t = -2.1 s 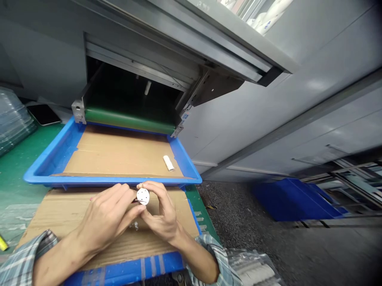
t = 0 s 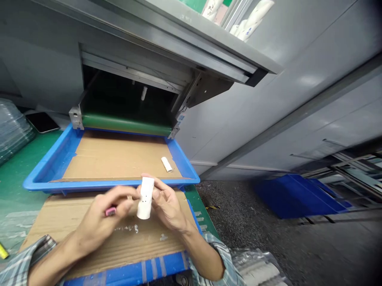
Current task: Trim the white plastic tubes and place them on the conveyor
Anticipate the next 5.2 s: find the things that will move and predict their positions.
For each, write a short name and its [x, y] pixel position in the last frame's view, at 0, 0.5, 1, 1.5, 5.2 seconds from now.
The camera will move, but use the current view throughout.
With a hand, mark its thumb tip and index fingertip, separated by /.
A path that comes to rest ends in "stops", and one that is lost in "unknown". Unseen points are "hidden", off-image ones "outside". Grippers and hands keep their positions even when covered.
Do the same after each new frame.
white plastic tube: [144, 94] [144, 94] [144, 94] [144, 94] [117, 112]
pink-handled trimming knife: [116, 208] [115, 199] [106, 201] [105, 202] hidden
left hand: [132, 205]/[136, 200] [128, 196]/[123, 206] [137, 205]/[126, 199] [136, 203]/[125, 201] unknown
right hand: [152, 195]/[139, 177] [142, 200]/[141, 182] [141, 201]/[136, 186] [141, 200]/[137, 185] [123, 118]/[118, 102]

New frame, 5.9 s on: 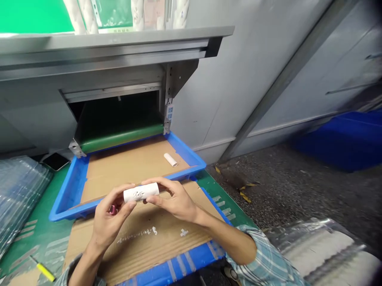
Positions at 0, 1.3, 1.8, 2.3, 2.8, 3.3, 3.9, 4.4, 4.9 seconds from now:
white plastic tube: [141, 192] [143, 199] [145, 201] [145, 201] [147, 201] [146, 201] [146, 201] [145, 202] [146, 193]
pink-handled trimming knife: [113, 210] [121, 212] [123, 218] [122, 217] [122, 217] [121, 216] [121, 216] [121, 213] [124, 209]
left hand: [134, 199]/[132, 188] [139, 205]/[139, 191] [140, 210]/[142, 195] [140, 209]/[142, 195] [141, 210]/[143, 196] [141, 210]/[142, 195] [141, 210]/[142, 196] [141, 210]/[141, 196] [137, 204]/[134, 184]
right hand: [144, 201]/[141, 184] [158, 196]/[144, 189] [162, 199]/[147, 194] [164, 188]/[149, 195] [160, 196]/[150, 195] [160, 198]/[149, 195] [161, 197]/[149, 194] [159, 195]/[148, 195] [153, 199]/[149, 185]

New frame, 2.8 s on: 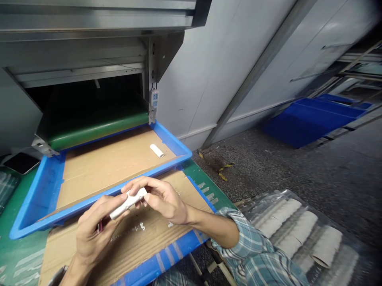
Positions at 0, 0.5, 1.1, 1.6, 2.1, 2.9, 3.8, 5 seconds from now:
white plastic tube: [128, 203] [127, 203] [127, 204] [127, 204] [127, 194] [129, 197] [128, 197] [125, 193]
pink-handled trimming knife: [100, 226] [99, 225] [99, 225] [98, 222] [102, 216] [94, 219] [105, 215] [101, 215]
left hand: [124, 212]/[124, 197] [124, 211]/[123, 197] [124, 212]/[123, 198] [124, 212]/[123, 197] [118, 207]/[113, 184] [124, 207]/[120, 190] [122, 206]/[120, 193] [118, 201]/[115, 190]
right hand: [142, 197]/[131, 197] [143, 199]/[130, 197] [143, 198]/[130, 196] [142, 195]/[129, 197] [137, 199]/[131, 185] [138, 202]/[128, 190] [136, 202]/[129, 189] [129, 204]/[126, 180]

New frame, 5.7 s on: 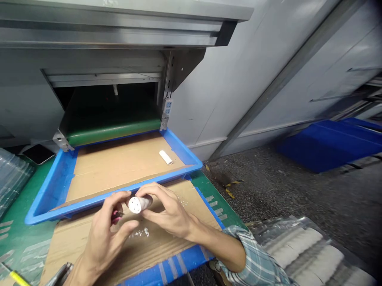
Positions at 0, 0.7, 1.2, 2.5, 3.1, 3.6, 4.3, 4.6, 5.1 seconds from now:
pink-handled trimming knife: [116, 215] [106, 218] [107, 220] [111, 221] [111, 216] [104, 219] [105, 219] stops
left hand: [131, 216]/[129, 198] [137, 213]/[127, 211] [135, 212]/[126, 217] [135, 215]/[129, 220] [135, 214]/[128, 209] [137, 214]/[123, 217] [135, 213]/[125, 215] [134, 211]/[125, 218] [133, 213]/[128, 216]
right hand: [137, 211]/[137, 198] [139, 214]/[133, 200] [141, 211]/[135, 200] [142, 206]/[139, 200] [137, 215]/[127, 195] [141, 217]/[126, 199] [139, 213]/[127, 198] stops

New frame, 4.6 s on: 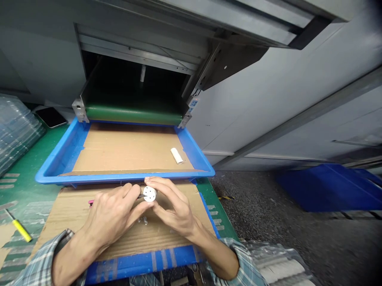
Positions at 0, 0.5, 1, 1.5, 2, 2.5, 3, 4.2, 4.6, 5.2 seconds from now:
white plastic tube: [149, 194] [148, 193] [154, 193] [153, 192] [152, 193] [153, 193] [154, 191] [190, 245] outside hidden
pink-handled trimming knife: [117, 199] [119, 201] [126, 198] [124, 199] [123, 201] [124, 201] [124, 200] hidden hidden [145, 198]
left hand: [149, 199]/[135, 203] [147, 200]/[139, 202] [140, 196]/[150, 178] [139, 196]/[151, 183] stops
right hand: [151, 199]/[146, 184] [147, 205]/[146, 186] [154, 199]/[155, 184] [155, 197]/[152, 184] [155, 199]/[152, 185] [156, 198]/[154, 185] [158, 195]/[154, 183] [190, 249]/[196, 237] outside [285, 281]/[282, 264]

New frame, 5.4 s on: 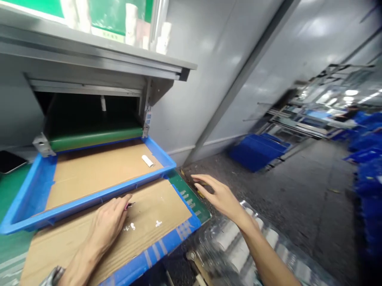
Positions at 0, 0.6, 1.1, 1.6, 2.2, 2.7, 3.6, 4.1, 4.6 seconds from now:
white plastic tube: [103, 103] [96, 114] [89, 124] [117, 193] [120, 193] stops
pink-handled trimming knife: [122, 207] [113, 219] [124, 212] [97, 209] [101, 210] [103, 210] [104, 211] [103, 213] [107, 211]
left hand: [125, 206]/[131, 196] [131, 211]/[130, 212] [133, 210]/[130, 211] [110, 197]/[110, 185] [117, 200]/[116, 191] [117, 202]/[117, 191] [115, 199]/[115, 190] [113, 200]/[114, 192] [117, 201]/[117, 191]

